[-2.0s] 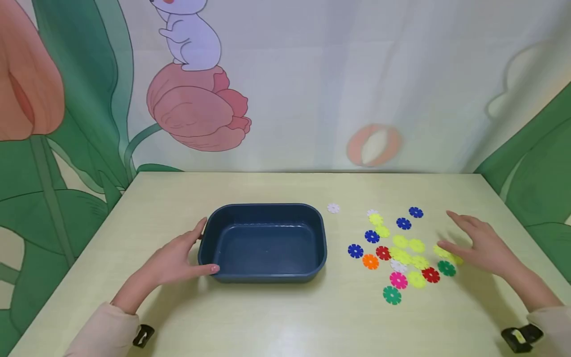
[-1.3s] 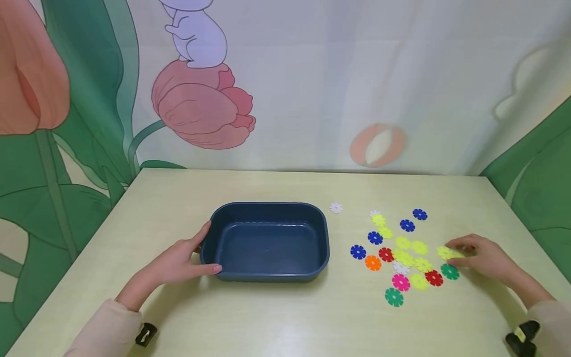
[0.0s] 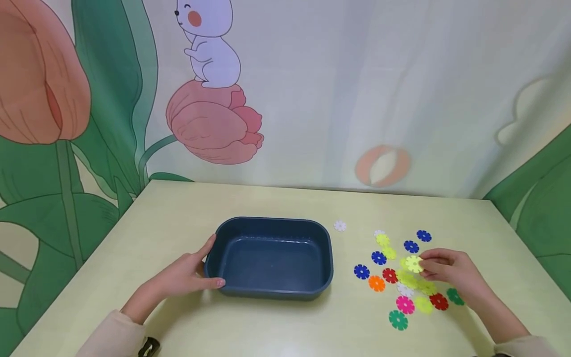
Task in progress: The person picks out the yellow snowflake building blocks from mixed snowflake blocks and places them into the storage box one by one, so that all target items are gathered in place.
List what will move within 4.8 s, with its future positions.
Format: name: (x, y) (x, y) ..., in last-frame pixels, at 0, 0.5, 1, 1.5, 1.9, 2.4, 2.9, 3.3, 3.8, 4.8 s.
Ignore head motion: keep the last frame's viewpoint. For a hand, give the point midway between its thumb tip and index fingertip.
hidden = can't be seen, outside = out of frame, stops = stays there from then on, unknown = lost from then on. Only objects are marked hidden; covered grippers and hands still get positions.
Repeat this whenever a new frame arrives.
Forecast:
yellow snowflake block: (413, 264) (371, 254) (332, 247) (294, 249) (269, 253) (249, 262) (241, 265) stops
right hand: (407, 252) (369, 243) (333, 238) (297, 240) (274, 244) (256, 253) (255, 252) (267, 255) (290, 253) (355, 253)

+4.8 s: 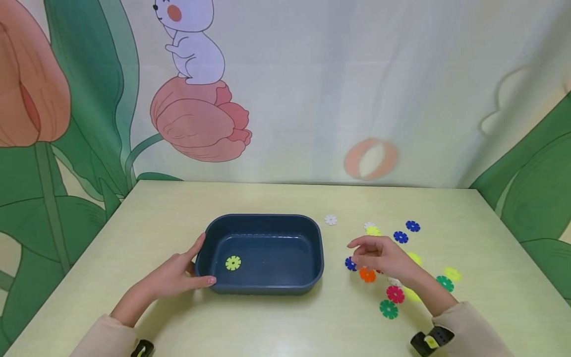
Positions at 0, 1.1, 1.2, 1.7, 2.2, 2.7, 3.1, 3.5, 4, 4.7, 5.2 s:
yellow snowflake block: (452, 275) hidden hidden (454, 272) (453, 267) (424, 253) (389, 245) (353, 241) (314, 241) (278, 243) (252, 259)
right hand: (345, 247) (416, 256) (421, 257) (437, 266) (436, 259) (407, 246) (376, 239) (344, 236) (309, 236) (278, 237) (256, 251)

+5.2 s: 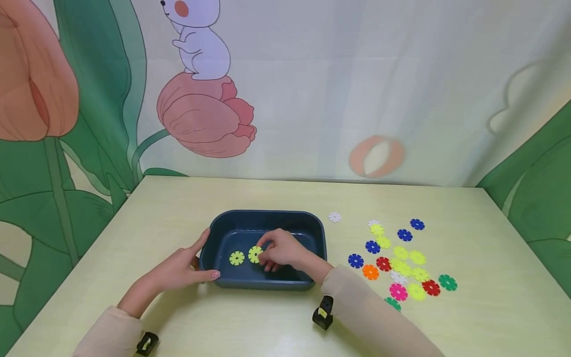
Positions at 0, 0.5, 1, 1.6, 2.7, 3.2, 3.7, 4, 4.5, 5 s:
yellow snowflake block: (417, 292) (417, 292) (417, 292) (417, 292) (417, 292) (417, 292) (417, 290) (418, 293) (408, 279) (382, 269)
right hand: (260, 247) (260, 250) (272, 246) (302, 244) (380, 265) (404, 279) (404, 281) (408, 282) (400, 270) (377, 261)

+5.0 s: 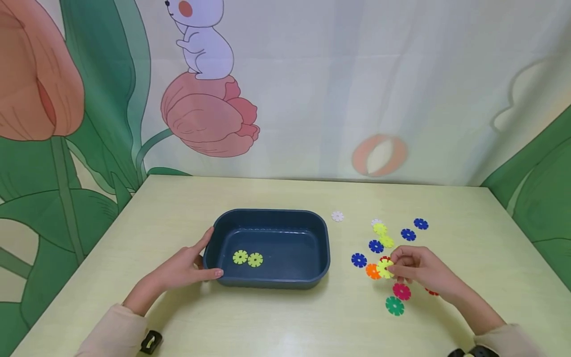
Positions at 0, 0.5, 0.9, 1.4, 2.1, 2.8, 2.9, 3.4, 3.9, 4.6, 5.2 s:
yellow snowflake block: (385, 269) (351, 257) (318, 251) (287, 242) (266, 245) (268, 253) stops
right hand: (380, 260) (348, 251) (320, 245) (292, 237) (272, 240) (274, 242) (274, 240) (280, 238) (299, 238) (345, 240) (381, 246)

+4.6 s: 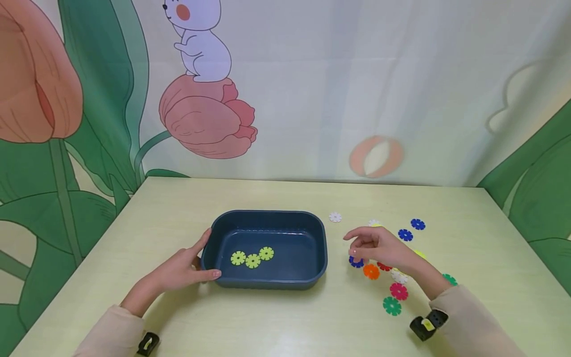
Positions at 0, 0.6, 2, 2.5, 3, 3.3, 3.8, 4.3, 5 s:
yellow snowflake block: (404, 269) (404, 269) (404, 268) (398, 260) (384, 253) (371, 248) (338, 233) (304, 225) (278, 236)
right hand: (342, 240) (378, 246) (396, 260) (392, 250) (378, 244) (366, 240) (336, 226) (306, 220) (282, 229)

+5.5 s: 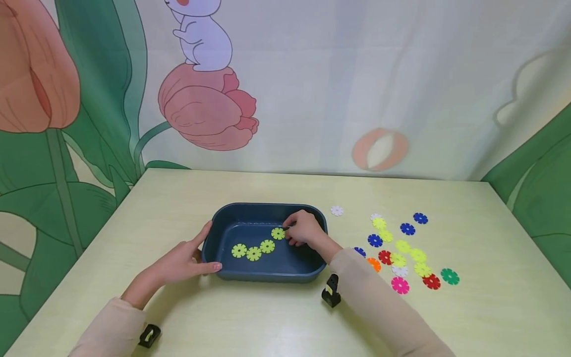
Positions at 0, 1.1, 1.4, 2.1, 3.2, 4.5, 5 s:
yellow snowflake block: (398, 260) (398, 260) (398, 260) hidden (399, 259) (390, 249) (360, 239)
right hand: (284, 226) (299, 220) (311, 221) (352, 235) (385, 253) (380, 240) (354, 232)

